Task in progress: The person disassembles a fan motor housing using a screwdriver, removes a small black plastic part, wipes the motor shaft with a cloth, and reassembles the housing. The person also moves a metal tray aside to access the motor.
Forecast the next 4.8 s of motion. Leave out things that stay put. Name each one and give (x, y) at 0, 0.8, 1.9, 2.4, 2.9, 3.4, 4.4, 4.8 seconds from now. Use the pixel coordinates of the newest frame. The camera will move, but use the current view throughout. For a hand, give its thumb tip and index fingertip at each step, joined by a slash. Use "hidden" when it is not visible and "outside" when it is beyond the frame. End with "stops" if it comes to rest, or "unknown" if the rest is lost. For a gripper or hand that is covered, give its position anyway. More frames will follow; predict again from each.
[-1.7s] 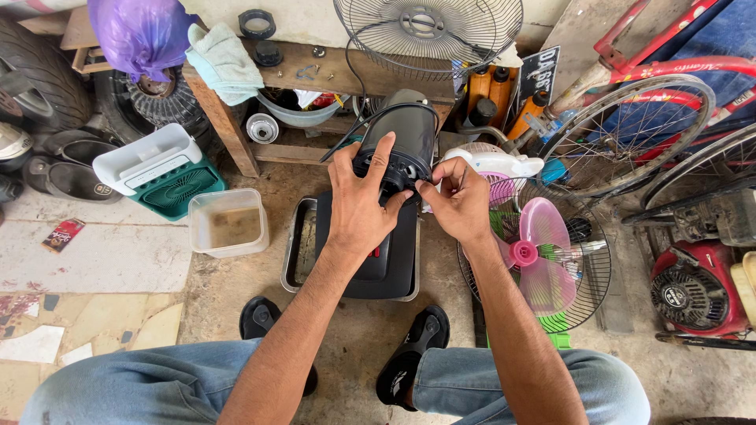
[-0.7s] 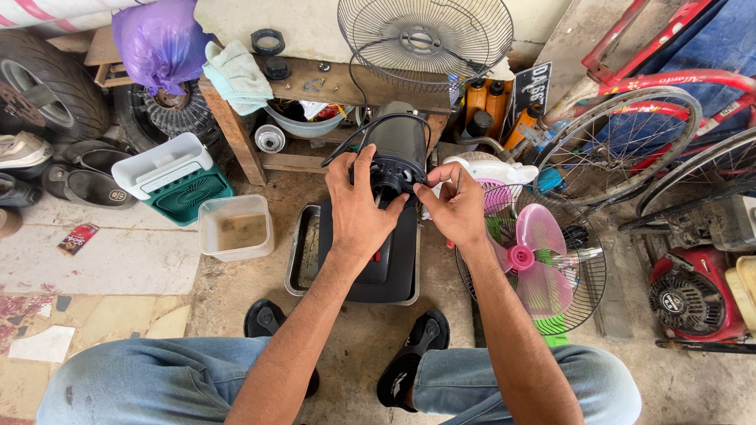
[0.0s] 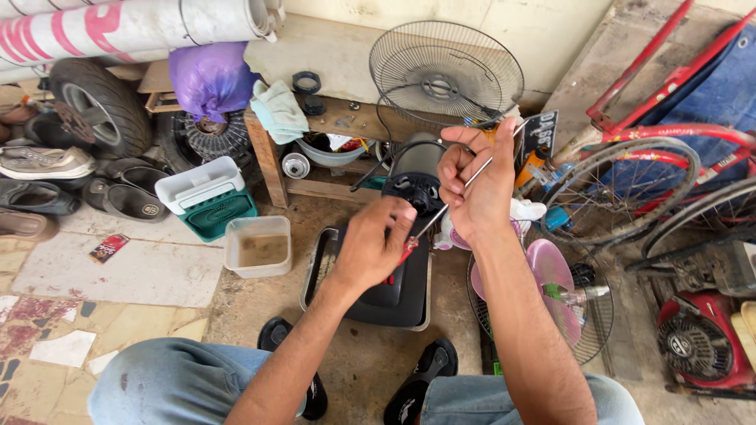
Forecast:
red-handled screwdriver: (446, 207) (348, 80) (344, 76) (361, 104) stops
black table fan body with motor: (408, 213) (408, 213) (408, 213) (408, 213) (391, 205) (400, 211) (347, 213) (348, 224)
left hand: (411, 215)/(405, 210) (357, 119)/(345, 107) (386, 112)/(375, 93) (491, 215)/(482, 198) (412, 245)/(379, 229) (412, 218)/(406, 208) (366, 221)/(363, 213) (345, 230)/(357, 227)
right hand: (515, 121)/(450, 138) (382, 120)/(395, 109) (435, 140)/(446, 129) (493, 227)/(496, 212) (434, 261)/(443, 247) (414, 239)/(423, 222) (430, 249)/(427, 245) (402, 292)/(412, 277)

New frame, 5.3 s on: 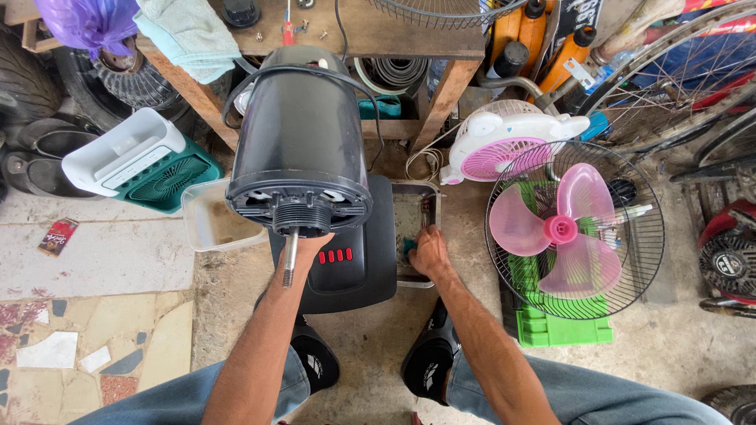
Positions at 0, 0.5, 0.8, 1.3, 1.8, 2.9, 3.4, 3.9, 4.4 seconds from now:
black table fan body with motor: (310, 189) (314, 198) (315, 195) (327, 201) (315, 197) (306, 194) (335, 181) (341, 183) (352, 185)
rectangular metal tray: (408, 233) (408, 233) (408, 233) (408, 233) (404, 232) (499, 236) (527, 219) (487, 234) (463, 237)
small teal cloth: (409, 247) hidden hidden hidden (458, 249) stops
red toothbrush: (426, 217) (421, 223) (414, 238) (461, 224) stops
left hand: (334, 220)/(328, 204) (332, 222)/(330, 212) (332, 222)/(330, 213) (334, 217)/(333, 210) (333, 216)/(332, 211) (328, 196)/(321, 175) (358, 184)/(357, 171) (364, 183)/(358, 174) (371, 190)/(365, 179)
right hand: (415, 251)/(421, 236) (412, 240)/(426, 234) (410, 233)/(420, 235) (445, 232)/(463, 220) (428, 227)/(440, 232) (541, 164)/(554, 163) (589, 151)/(596, 150) (543, 176)/(546, 172) (524, 187)/(527, 185)

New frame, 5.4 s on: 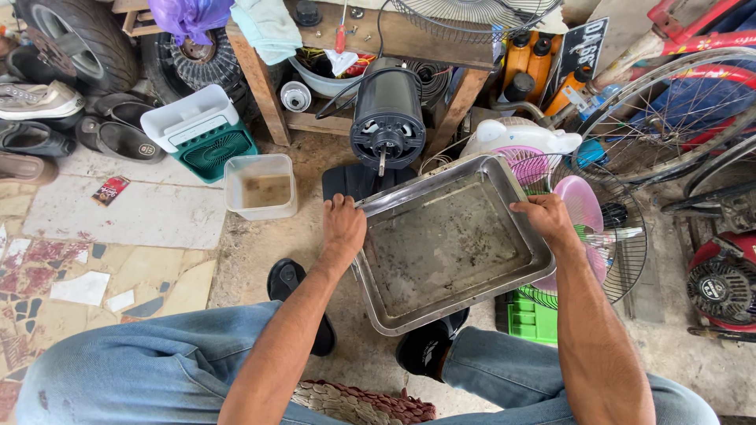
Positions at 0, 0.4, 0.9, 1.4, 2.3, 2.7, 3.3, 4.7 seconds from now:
rectangular metal tray: (450, 244) (456, 242) (554, 235) (505, 159) outside outside outside outside
left hand: (358, 220)/(355, 220) (361, 228)/(356, 212) (427, 223)/(420, 245) (349, 147)/(346, 156) outside outside outside outside
right hand: (515, 207)/(515, 207) (523, 207)/(525, 206) (635, 181)/(641, 174) (617, 130)/(614, 140) (464, 9)/(459, 10) outside outside outside

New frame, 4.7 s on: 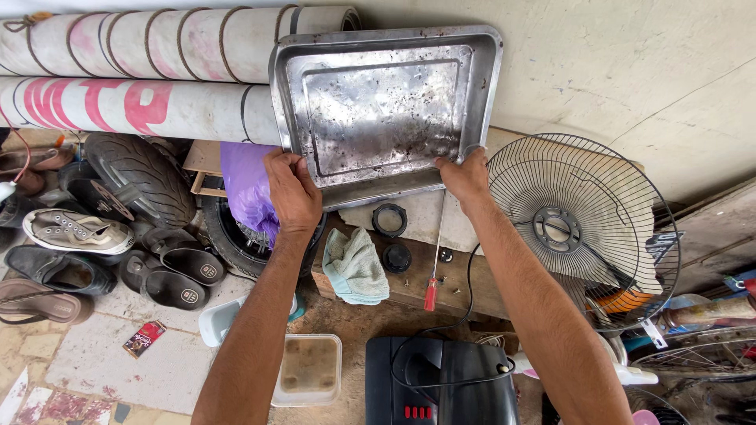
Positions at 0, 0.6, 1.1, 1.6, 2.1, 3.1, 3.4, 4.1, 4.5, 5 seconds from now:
rectangular metal tray: (384, 116) (374, 125) (388, 151) (411, 351) stops
small teal cloth: outside outside outside outside outside outside outside (500, 416) outside outside
left hand: (302, 159)/(294, 157) (299, 166)/(292, 163) (354, 207)/(347, 207) (479, 324)/(472, 320) (452, 283)/(460, 268) (512, 401)/(470, 420) outside outside outside outside
right hand: (437, 161)/(477, 151) (419, 172)/(459, 151) (440, 215)/(456, 182) (503, 325)/(489, 297) (484, 303)/(481, 283) (570, 406)/(554, 377) outside/(538, 414) outside/(507, 413) outside/(492, 424) outside/(580, 416)

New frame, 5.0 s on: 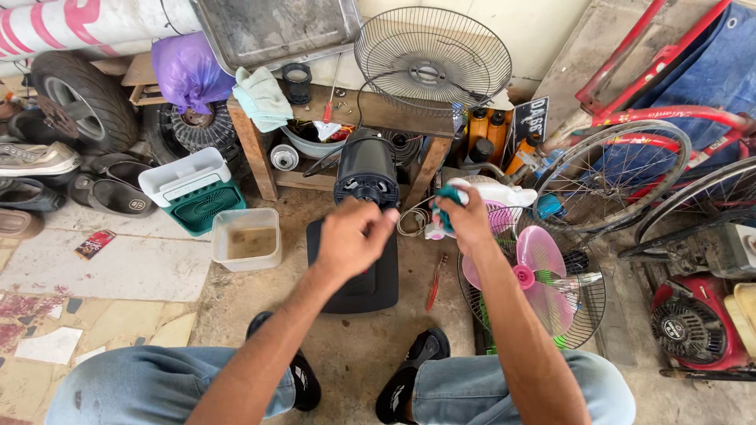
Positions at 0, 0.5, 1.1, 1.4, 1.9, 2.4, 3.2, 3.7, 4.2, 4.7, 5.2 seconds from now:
small teal cloth: (448, 203) (355, 165) (362, 167) (385, 151) (404, 190) (389, 165) (408, 188) (397, 217) (378, 229) (371, 233) (382, 165)
left hand: (392, 217)/(371, 230) (357, 190)/(344, 174) (350, 190)/(344, 179) stops
right hand: (441, 200)/(450, 190) (354, 169)/(349, 155) (363, 176)/(361, 164) (383, 150)/(385, 143) (395, 191)/(405, 182) (384, 169)/(383, 157) (409, 185)/(406, 182) (385, 212)/(397, 215) (366, 220)/(374, 223) (362, 232)/(369, 232) (382, 168)/(383, 156)

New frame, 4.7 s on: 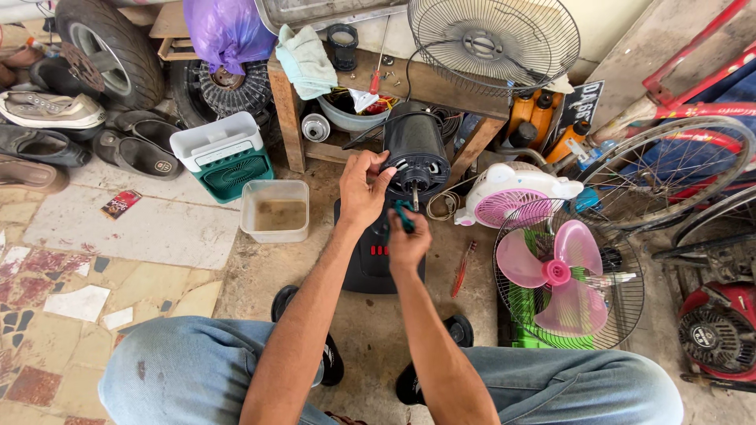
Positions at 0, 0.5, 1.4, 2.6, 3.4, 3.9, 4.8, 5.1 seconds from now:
small teal cloth: (404, 215) (432, 144) (377, 161) (456, 175) (405, 237) (410, 255) (403, 258) (403, 258)
left hand: (392, 168)/(385, 159) (388, 167)/(383, 157) (392, 177)/(380, 179) (387, 179)/(377, 181) (387, 231)/(374, 221) (408, 255)/(400, 243) (416, 257)/(408, 246) (399, 227)/(389, 237)
right hand: (394, 213)/(401, 214) (431, 147)/(434, 134) (387, 169)/(373, 164) (445, 179)/(452, 170) (402, 237)/(408, 231) (422, 253)/(430, 251) (450, 274)/(466, 273) (456, 227)/(454, 231)

